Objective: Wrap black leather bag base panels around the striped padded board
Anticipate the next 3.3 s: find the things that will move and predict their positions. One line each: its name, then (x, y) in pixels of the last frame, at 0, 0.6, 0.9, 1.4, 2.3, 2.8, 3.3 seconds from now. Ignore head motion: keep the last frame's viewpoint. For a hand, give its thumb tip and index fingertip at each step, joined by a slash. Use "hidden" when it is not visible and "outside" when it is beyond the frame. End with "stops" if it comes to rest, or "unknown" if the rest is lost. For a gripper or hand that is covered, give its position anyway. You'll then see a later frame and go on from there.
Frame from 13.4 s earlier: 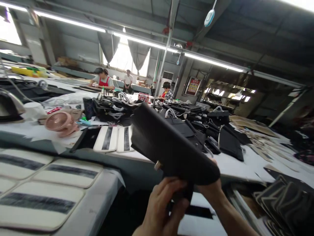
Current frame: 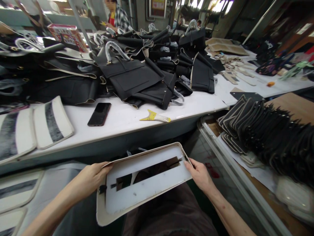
black leather bag with white slotted base: (145, 180) (152, 172) (153, 174) (148, 177) (137, 173) (104, 174) hidden
left hand: (113, 165)/(115, 168) (113, 185)/(114, 180) (104, 195)/(105, 201) (109, 194)/(111, 192) (106, 199)/(109, 192) (16, 208)/(24, 204) outside

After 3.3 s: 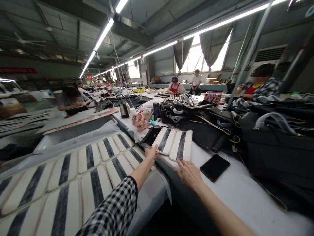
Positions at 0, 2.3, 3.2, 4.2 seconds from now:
striped padded board with black divider: (164, 140) hidden hidden outside
left hand: (156, 144)/(155, 146) outside outside outside

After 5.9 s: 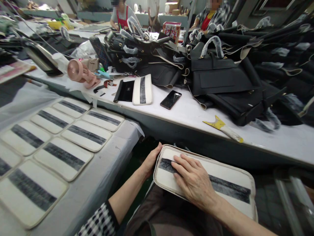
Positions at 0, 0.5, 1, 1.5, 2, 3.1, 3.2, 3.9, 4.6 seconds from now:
black leather bag with white slotted base: (201, 193) (202, 190) (205, 187) (211, 189) (217, 190) (222, 192) (221, 191) (218, 180) (215, 192)
striped padded board with black divider: (206, 182) (205, 180) (208, 179) (209, 181) (212, 180) (213, 182) (213, 182) (212, 179) (219, 182)
left hand: (161, 143)/(171, 147) (163, 148)/(171, 151) (161, 146)/(173, 154) (161, 159)/(158, 170) (161, 160)/(158, 170) (165, 159)/(157, 159) (166, 159)/(157, 159) (168, 157)/(158, 157) (164, 158)/(159, 141)
right hand: (177, 174)/(172, 163) (168, 173)/(165, 157) (167, 172)/(163, 157) (166, 174)/(166, 157) (166, 172)/(167, 156) (166, 174)/(167, 157) (166, 174)/(167, 157) (166, 171)/(167, 154) (184, 166)/(183, 151)

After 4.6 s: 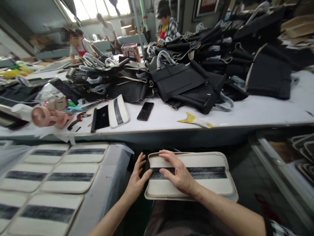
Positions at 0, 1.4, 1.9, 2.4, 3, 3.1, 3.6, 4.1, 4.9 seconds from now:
black leather bag with white slotted base: (191, 184) hidden hidden (185, 180) (181, 179) (181, 180) (186, 184) (186, 185) (185, 181)
striped padded board with black divider: (192, 173) (189, 175) (188, 173) (186, 174) (181, 174) (182, 173) (185, 174) stops
left hand: (149, 169)/(142, 154) (218, 204)/(224, 179) (233, 195)/(232, 178) (236, 199)/(232, 177) (225, 186)/(224, 171) (223, 176)/(221, 173) (223, 156)/(225, 161) (227, 165)/(234, 168) (226, 165)/(231, 169)

